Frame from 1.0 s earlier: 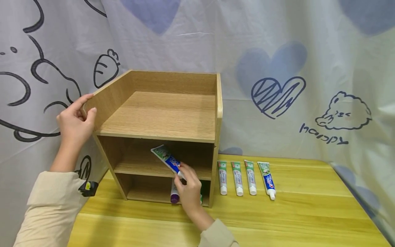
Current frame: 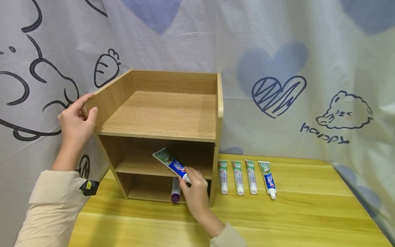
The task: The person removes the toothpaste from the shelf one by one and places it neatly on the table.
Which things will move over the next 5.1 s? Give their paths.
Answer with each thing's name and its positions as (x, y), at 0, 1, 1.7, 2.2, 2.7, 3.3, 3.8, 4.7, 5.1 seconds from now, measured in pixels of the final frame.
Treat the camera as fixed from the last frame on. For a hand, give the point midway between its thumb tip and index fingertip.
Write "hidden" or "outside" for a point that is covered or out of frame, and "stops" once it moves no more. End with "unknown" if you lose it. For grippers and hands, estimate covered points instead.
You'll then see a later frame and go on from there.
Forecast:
blue and green Crest toothpaste tube: (173, 164) (185, 175) (193, 180) (199, 184) (208, 190) (219, 192) (226, 194) (246, 195) (256, 190)
right hand: (181, 170) (196, 178) (206, 181) (214, 183) (222, 185) (232, 186) (239, 188) (257, 190) (267, 188)

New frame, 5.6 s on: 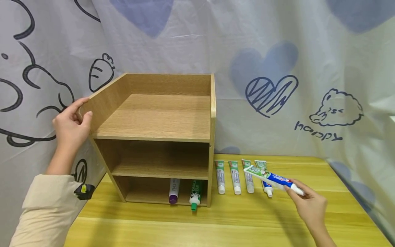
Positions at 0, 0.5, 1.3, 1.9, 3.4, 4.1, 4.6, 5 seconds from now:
blue and green Crest toothpaste tube: (273, 179) (286, 177) (293, 175) (287, 176) (283, 176) stops
right hand: (283, 181) (292, 179) (297, 177) (290, 177) (281, 182) (278, 176) (268, 177) (260, 180)

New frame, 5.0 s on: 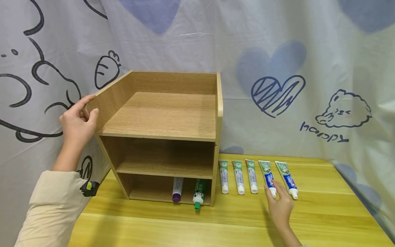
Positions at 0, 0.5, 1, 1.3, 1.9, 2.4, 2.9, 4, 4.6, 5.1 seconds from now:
right hand: (265, 181) (256, 187) (246, 190) (239, 193) (223, 197) (205, 200) (197, 199) (199, 204) (198, 198) (200, 199)

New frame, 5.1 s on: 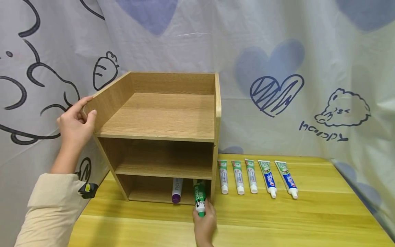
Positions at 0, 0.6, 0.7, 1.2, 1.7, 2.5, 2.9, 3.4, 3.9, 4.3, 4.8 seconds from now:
green and yellow Darlie toothpaste tube: (200, 194) (202, 198) (202, 198) (203, 200) (205, 204) (211, 205) (214, 206) (220, 208) (230, 209) (244, 209) (262, 210)
right hand: (199, 200) (202, 205) (204, 206) (207, 208) (211, 211) (220, 207) (225, 205) (235, 206) (245, 205) (258, 204) (274, 205)

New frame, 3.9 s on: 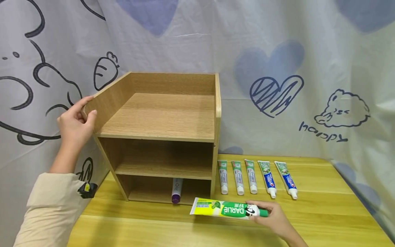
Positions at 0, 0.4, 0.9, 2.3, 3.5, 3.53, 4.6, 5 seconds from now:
green and yellow Darlie toothpaste tube: (230, 209) (243, 209) (261, 210) (302, 194) (316, 186) (315, 186) (312, 184) (310, 182)
right hand: (244, 205) (257, 205) (273, 205) (311, 198) (320, 191) (319, 191) (316, 187) (312, 188)

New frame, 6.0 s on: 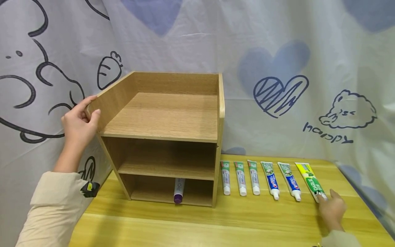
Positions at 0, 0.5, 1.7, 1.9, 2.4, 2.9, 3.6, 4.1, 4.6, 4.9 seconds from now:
right hand: (317, 189) (310, 185) (291, 190) (285, 191) (269, 194) (256, 198) (235, 202) (220, 202) (202, 201) (195, 199)

